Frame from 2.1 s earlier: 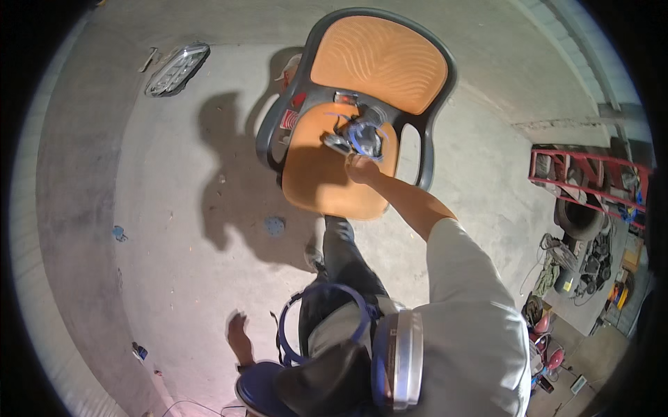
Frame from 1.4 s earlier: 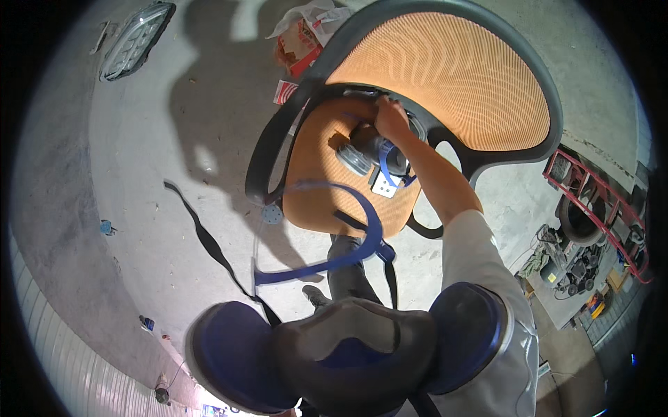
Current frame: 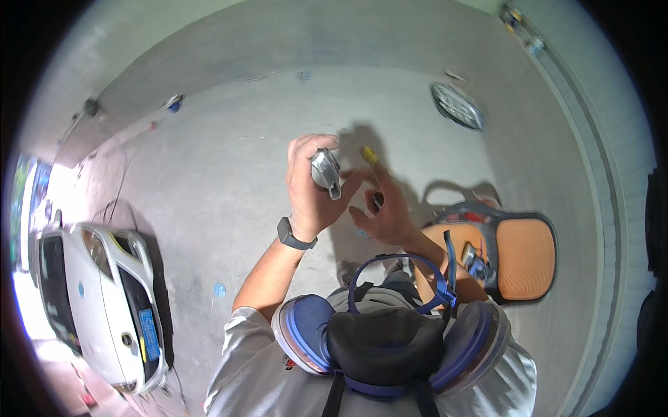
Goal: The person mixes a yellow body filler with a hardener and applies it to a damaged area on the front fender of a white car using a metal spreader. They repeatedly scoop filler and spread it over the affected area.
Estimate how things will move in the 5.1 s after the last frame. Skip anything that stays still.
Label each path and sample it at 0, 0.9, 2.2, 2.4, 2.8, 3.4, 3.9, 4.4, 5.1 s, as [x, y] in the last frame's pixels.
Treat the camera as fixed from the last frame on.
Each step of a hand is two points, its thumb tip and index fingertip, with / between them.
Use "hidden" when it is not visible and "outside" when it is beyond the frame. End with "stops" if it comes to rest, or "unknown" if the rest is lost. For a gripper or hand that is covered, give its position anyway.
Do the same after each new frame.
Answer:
cigarette pack: [326, 171] [275, 239] [386, 226] [380, 228] [354, 237] [298, 258] [199, 364] [154, 318] [241, 276]
dark cigarette lighter: [378, 199] hidden hidden hidden hidden [361, 184] [312, 234] [262, 263] [296, 322]
white cigarette: hidden hidden hidden hidden hidden [350, 227] [368, 320] outside outside
left hand: [363, 174]/[334, 142] [286, 225]/[277, 206] [378, 235]/[356, 217] [379, 234]/[360, 218] [369, 240]/[349, 223] [320, 248]/[312, 237] outside [210, 325]/[195, 306] [236, 279]/[230, 263]
right hand: [355, 211]/[362, 157] [294, 229]/[285, 214] [376, 222]/[372, 203] [373, 224]/[369, 200] [366, 230]/[358, 204] [332, 206]/[335, 174] [305, 237]/[299, 237] [256, 272]/[261, 263] [281, 338]/[302, 318]

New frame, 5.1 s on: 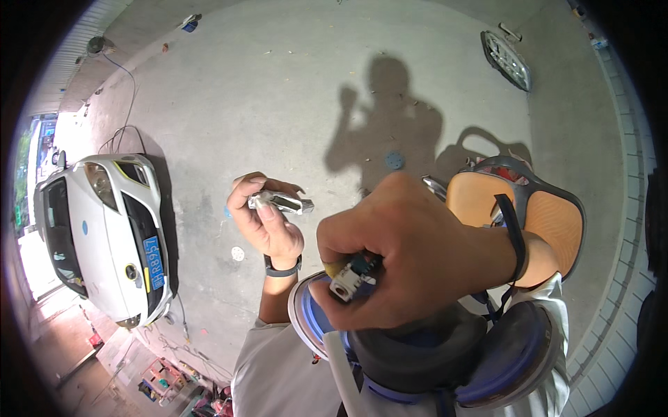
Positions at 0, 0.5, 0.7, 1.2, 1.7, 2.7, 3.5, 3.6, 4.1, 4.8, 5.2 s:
cigarette pack: [280, 203] [388, 187] [436, 181] [505, 170] [486, 157] hidden hidden hidden hidden hidden hidden
dark cigarette lighter: [355, 276] [510, 261] [551, 256] [582, 240] [488, 160] hidden hidden hidden hidden hidden hidden
white cigarette: [343, 373] [343, 373] [343, 373] [343, 373] [343, 373] [436, 360] hidden hidden hidden hidden hidden
left hand: [261, 203]/[253, 180] [371, 181]/[355, 159] [428, 175]/[406, 150] [509, 166]/[486, 134] [488, 194]/[503, 181] outside [334, 336]/[338, 333] [350, 337]/[352, 334] [285, 334]/[287, 332] [230, 375]/[233, 375] [210, 379]/[212, 379]
right hand: [332, 300]/[363, 271] [491, 268]/[519, 244] [537, 262]/[554, 241] [575, 254]/[584, 225] [489, 162]/[479, 158] [460, 205]/[462, 211] [320, 212]/[325, 211] [284, 220]/[291, 216] [191, 279]/[193, 275] [173, 331]/[175, 328] [177, 338]/[179, 335]

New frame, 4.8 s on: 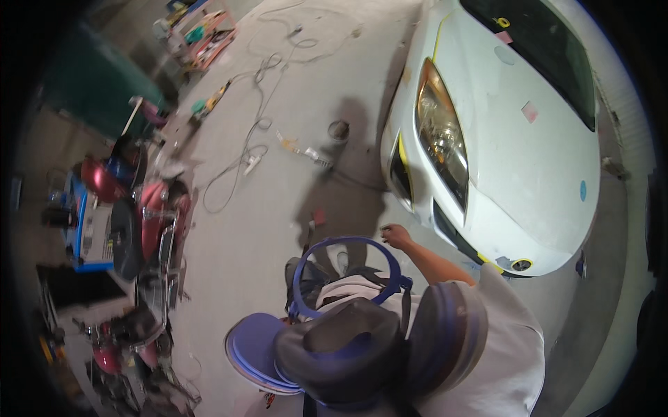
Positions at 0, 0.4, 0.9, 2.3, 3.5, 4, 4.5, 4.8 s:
dark rectangular metal spreader: hidden hidden hidden [340, 133] [338, 139] [331, 139] [355, 141] [337, 138]
pale filler-stained scraper: hidden hidden hidden [339, 138] [324, 139] [319, 134] [326, 126] [293, 133]
left hand: [279, 322]/[276, 320] [225, 216]/[225, 216] [234, 108]/[233, 108] [329, 64]/[343, 76] [342, 123]/[341, 129] [336, 122]/[337, 128] [351, 125]/[355, 130] [345, 122]/[350, 128]
right hand: [382, 234]/[381, 233] [347, 207]/[351, 212] [315, 161]/[318, 166] [330, 133]/[337, 138] [324, 140]/[327, 142] [321, 130]/[315, 135] [323, 126]/[317, 132] [292, 132]/[288, 133]

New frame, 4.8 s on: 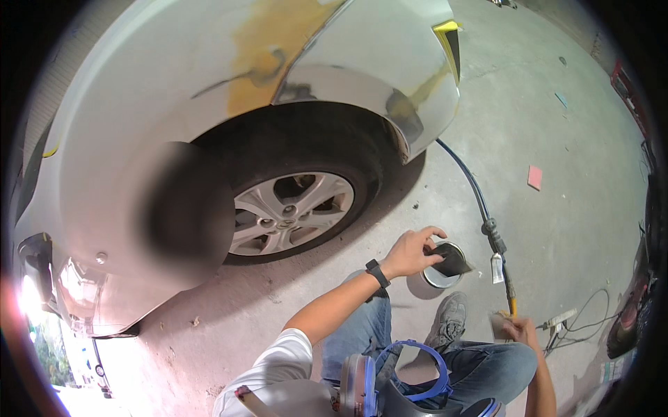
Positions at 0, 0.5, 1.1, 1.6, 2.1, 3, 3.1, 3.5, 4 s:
dark rectangular metal spreader: [451, 261] [449, 233] [452, 250] [450, 251] [410, 205] [393, 235] stops
pale filler-stained scraper: [502, 326] [539, 337] [511, 329] [492, 324] [482, 269] [431, 269] stops
round metal can lid: [443, 267] [443, 267] [439, 265] [443, 267] [414, 237] [403, 259] stops
left hand: [438, 258]/[439, 238] [444, 248]/[452, 233] [441, 295]/[456, 263] [437, 288]/[458, 262] [427, 254]/[421, 217] [416, 274]/[406, 239] stops
right hand: [505, 328]/[507, 333] [545, 334]/[540, 337] [502, 344]/[495, 345] [498, 314]/[492, 313] [486, 281]/[490, 276] [436, 270]/[440, 271] [436, 269]/[439, 270] [432, 271]/[437, 271] [433, 268]/[433, 269]

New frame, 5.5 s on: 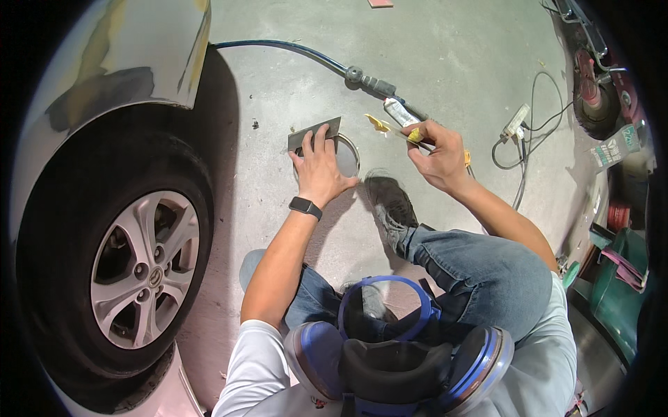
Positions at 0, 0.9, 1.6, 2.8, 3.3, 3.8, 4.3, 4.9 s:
dark rectangular metal spreader: [314, 134] [329, 146] [337, 174] [315, 131] [300, 131] [339, 156] [334, 152] [320, 147]
pale filler-stained scraper: [395, 130] [329, 146] [364, 160] [382, 125] [371, 163] [400, 159] [327, 106] [288, 112]
round metal can lid: [330, 160] hidden [314, 171] stops
white hardener tube with red tip: [400, 114] [400, 114] [400, 114] [400, 114] [400, 114] [400, 114] [400, 114] [384, 99]
left hand: [353, 180]/[329, 143] [308, 154]/[314, 131] [319, 165]/[330, 146] [298, 149]/[293, 137] [286, 152]/[292, 139] [316, 162]/[333, 146] [319, 161]/[329, 152] [304, 154]/[313, 142]
right hand: [412, 144]/[416, 139] [355, 163]/[336, 155] [389, 173]/[369, 171] [396, 131]/[377, 124] [374, 160]/[362, 149] [388, 133]/[368, 118] [376, 108]/[374, 107] [385, 105]/[383, 104]

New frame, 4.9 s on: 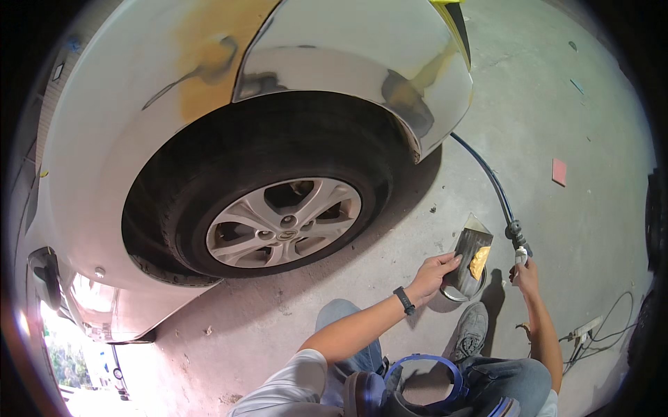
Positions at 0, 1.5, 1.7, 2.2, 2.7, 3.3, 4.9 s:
dark rectangular metal spreader: [469, 262] [485, 263] [488, 265] [485, 267] [458, 297] [444, 283] [453, 275]
pale filler-stained scraper: [475, 225] [480, 221] [480, 222] [478, 228] [464, 269] [472, 281] [472, 281]
white hardener tube with red tip: [521, 257] [502, 274] [499, 274] [505, 265] [503, 269] [502, 281] [472, 299]
left hand: [458, 259]/[466, 255] [471, 259]/[483, 255] [473, 260]/[485, 258] [469, 263]/[482, 263] [447, 295]/[453, 297] [437, 283]/[425, 283] [454, 297]/[454, 311]
right hand: [517, 262]/[516, 260] [514, 270]/[526, 277] [515, 270]/[527, 277] [525, 257]/[530, 269] [504, 272]/[498, 267] [490, 290]/[485, 284] [453, 310]/[455, 330]

